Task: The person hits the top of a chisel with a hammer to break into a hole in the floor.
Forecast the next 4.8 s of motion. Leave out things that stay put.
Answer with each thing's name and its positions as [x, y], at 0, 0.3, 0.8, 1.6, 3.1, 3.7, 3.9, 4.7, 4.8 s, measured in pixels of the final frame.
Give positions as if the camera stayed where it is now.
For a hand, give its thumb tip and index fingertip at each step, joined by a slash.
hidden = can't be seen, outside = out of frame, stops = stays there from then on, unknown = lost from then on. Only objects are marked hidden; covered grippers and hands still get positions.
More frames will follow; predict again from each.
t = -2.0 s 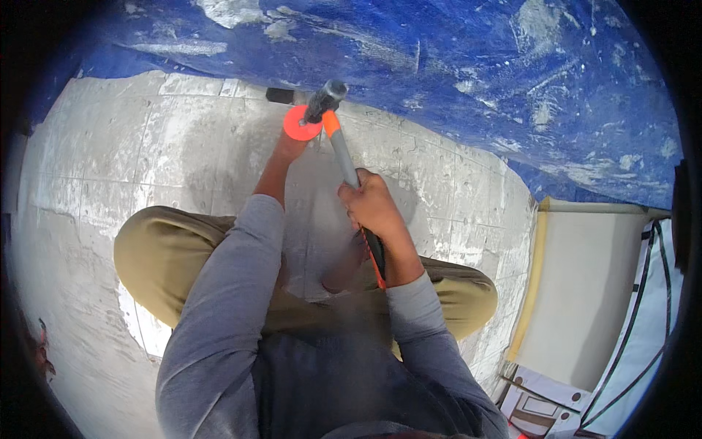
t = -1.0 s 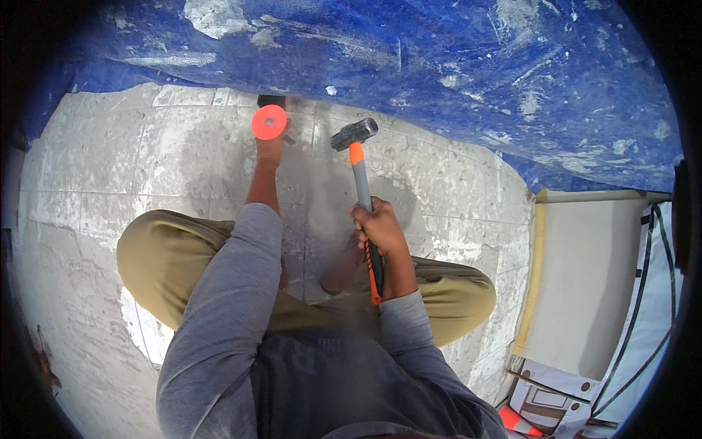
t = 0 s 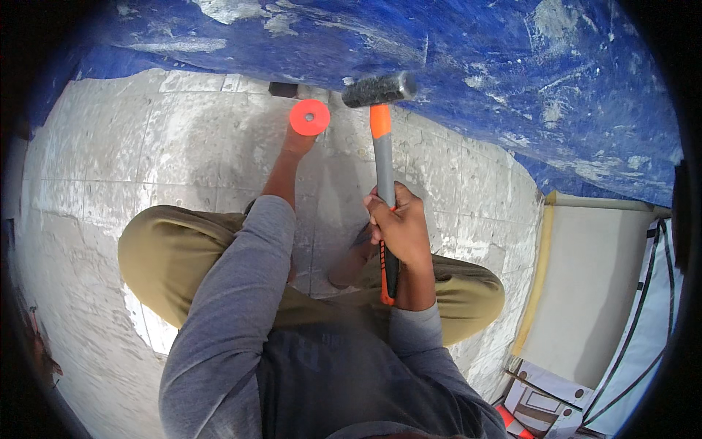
hammer with gray and orange handle: [384, 165] [354, 175] [388, 181] [357, 171] [352, 179] [358, 196] [353, 207] [374, 170] [433, 144]
chisel with orange hand guard: [308, 119] [317, 126] [306, 115] [315, 117] [329, 133] [281, 101] [296, 105] [314, 111] [316, 114]
left hand: [325, 124]/[316, 109] [333, 128]/[331, 113] [323, 118]/[317, 109] [332, 121]/[330, 109] [345, 129]/[343, 119] [299, 99]/[293, 97] [314, 107]/[309, 103] [330, 122]/[326, 104] [334, 124]/[327, 108]
right hand: [370, 197]/[372, 199] [349, 199]/[359, 196] [377, 205]/[380, 210] [354, 198]/[359, 201] [353, 205]/[362, 198] [350, 217]/[355, 221] [348, 230]/[353, 232] [368, 200]/[368, 204] [415, 178]/[415, 178]

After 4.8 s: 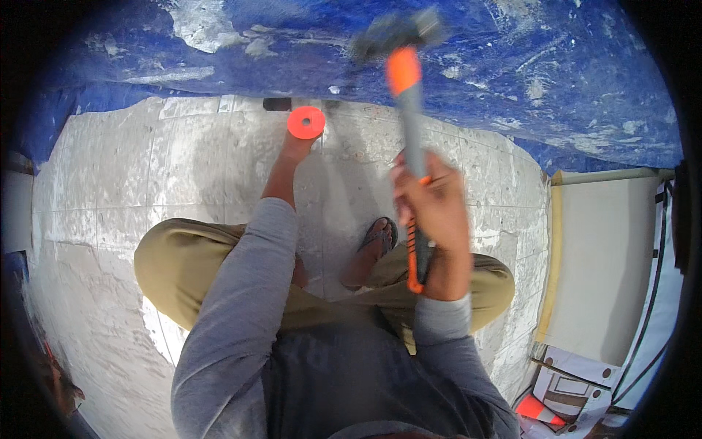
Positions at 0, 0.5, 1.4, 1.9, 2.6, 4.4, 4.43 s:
hammer with gray and orange handle: [412, 136] [344, 164] [367, 166] [393, 154] [580, 50] [363, 170] [362, 168]
chisel with orange hand guard: [306, 123] [296, 125] [320, 133] [273, 117] [295, 125] [271, 116] [274, 118]
left hand: [324, 130]/[316, 116] [316, 128]/[311, 111] [333, 141]/[328, 127] [291, 114]/[283, 113] [310, 128]/[301, 115] [289, 117]/[281, 110] [291, 119]/[284, 111]
right hand: [398, 172]/[399, 172] [340, 189]/[344, 190] [360, 194]/[365, 197] [379, 190]/[385, 192] [515, 63]/[507, 68] [355, 195]/[359, 201] [355, 195]/[359, 200]

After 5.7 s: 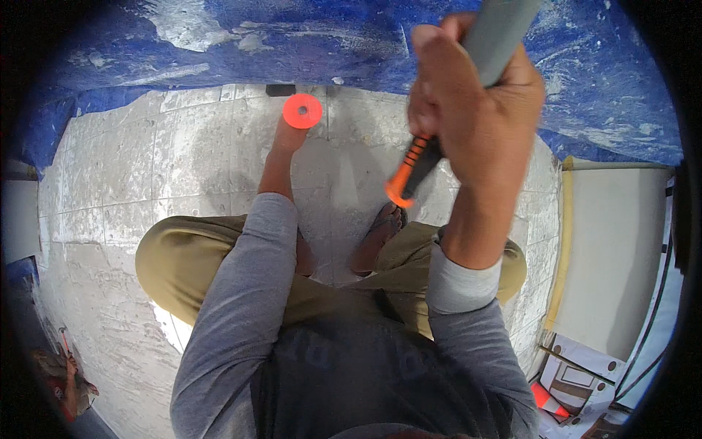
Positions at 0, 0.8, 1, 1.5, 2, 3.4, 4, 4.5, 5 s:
hammer with gray and orange handle: [496, 38] [435, 60] [343, 159] [375, 166] [399, 121] [387, 115] [327, 152] [436, 87] [388, 160]
chisel with orange hand guard: [302, 112] [299, 115] [292, 116] [264, 104] [289, 110] [275, 112] [299, 120] [294, 121] [326, 138]
left hand: [314, 117]/[309, 102] [310, 117]/[308, 103] [318, 119]/[313, 104] [284, 101]/[275, 97] [301, 111]/[296, 99] [293, 113]/[284, 103] [313, 117]/[308, 106] [302, 122]/[299, 110] [332, 138]/[329, 130]
right hand: [409, 64]/[416, 68] [373, 107]/[376, 105] [345, 180]/[354, 179] [366, 189]/[370, 193] [381, 160]/[385, 163] [375, 161]/[378, 159] [334, 173]/[340, 171] [365, 124]/[370, 127] [376, 186]/[380, 189]

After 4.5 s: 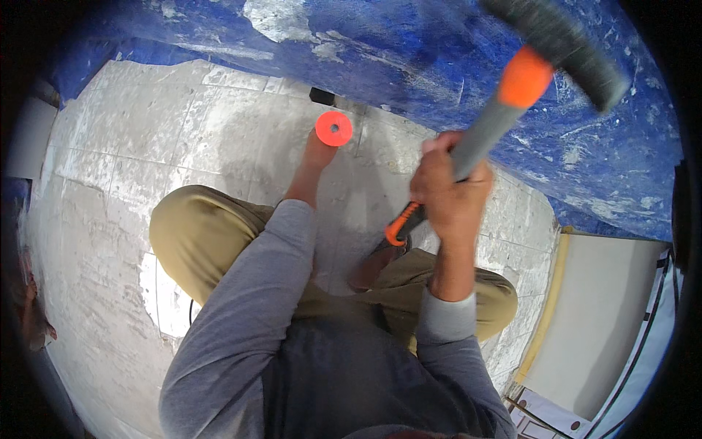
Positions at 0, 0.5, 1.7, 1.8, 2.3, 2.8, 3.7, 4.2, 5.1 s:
hammer with gray and orange handle: [483, 137] [415, 189] [419, 183] [430, 181] [441, 176] [419, 185] [378, 194] [484, 193] [386, 200]
chisel with orange hand guard: [332, 130] [358, 154] [360, 146] [366, 146] [347, 144] [342, 140] [341, 143] [344, 150] [350, 151]
left hand: [340, 132]/[339, 121] [363, 155]/[362, 147] [366, 147]/[362, 140] [372, 148]/[369, 142] [353, 145]/[351, 137] [344, 140]/[342, 134] [356, 143]/[354, 136] [349, 148]/[347, 146] [362, 149]/[358, 147]
right hand: [417, 153]/[419, 156] [398, 209]/[401, 213] [400, 204]/[403, 208] [408, 201]/[411, 205] [415, 199]/[416, 199] [389, 199]/[392, 196] [378, 210]/[379, 211] [435, 188]/[433, 193] [374, 218]/[376, 221]

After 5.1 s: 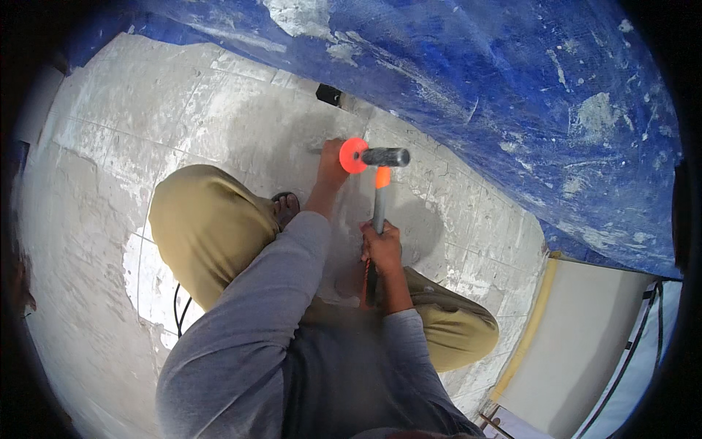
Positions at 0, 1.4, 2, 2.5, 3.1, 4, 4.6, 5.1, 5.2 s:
hammer with gray and orange handle: [380, 209] [392, 206] [401, 201] [424, 202] [392, 196] [415, 175] [465, 166] [391, 196] [400, 193]
chisel with orange hand guard: [349, 155] [346, 153] [346, 149] [343, 148] [351, 147] [331, 137] [332, 139] [345, 146] [352, 145]
left hand: [361, 154]/[357, 152] [352, 152]/[351, 145] [354, 148]/[352, 146] [352, 148]/[349, 141] [358, 145]/[356, 142] [337, 135]/[334, 131] [336, 137]/[332, 134] [353, 148]/[348, 141] [360, 145]/[354, 139]
right hand: [366, 225]/[368, 228] [376, 219]/[376, 228] [388, 211]/[386, 224] [391, 207]/[390, 213] [376, 210]/[379, 223] [392, 184]/[392, 190] [413, 175]/[410, 183] [377, 217]/[381, 227] [386, 212]/[389, 223]

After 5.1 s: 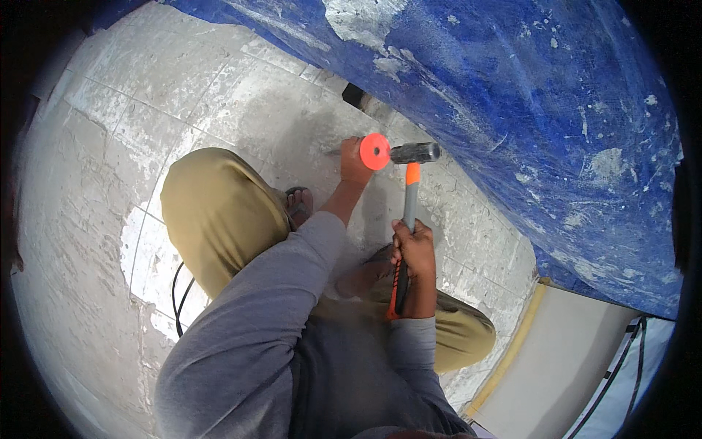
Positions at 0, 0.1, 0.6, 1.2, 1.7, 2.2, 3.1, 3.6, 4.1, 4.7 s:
hammer with gray and orange handle: [410, 206] [420, 204] [438, 202] [618, 233] [442, 197] [392, 208] [480, 209] [398, 198] [505, 203] [529, 222]
chisel with orange hand guard: [369, 151] [376, 152] [372, 155] [368, 149] [366, 149] [357, 150] [375, 155] [371, 146] [376, 159] [382, 160]
left hand: [375, 154]/[372, 147] [383, 153]/[379, 146] [380, 153]/[377, 151] [373, 148]/[370, 147] [375, 148]/[372, 144] [375, 149]/[372, 146] [379, 156]/[377, 152] [381, 151]/[378, 141] [382, 159]/[380, 155] [389, 161]/[386, 157]
right hand: [395, 224]/[397, 234] [405, 221]/[406, 231] [421, 219]/[420, 227] [581, 222]/[569, 210] [428, 216]/[427, 224] [383, 221]/[384, 228] [459, 227]/[453, 232] [396, 211]/[401, 214] [473, 220]/[467, 224] [500, 234]/[491, 232]

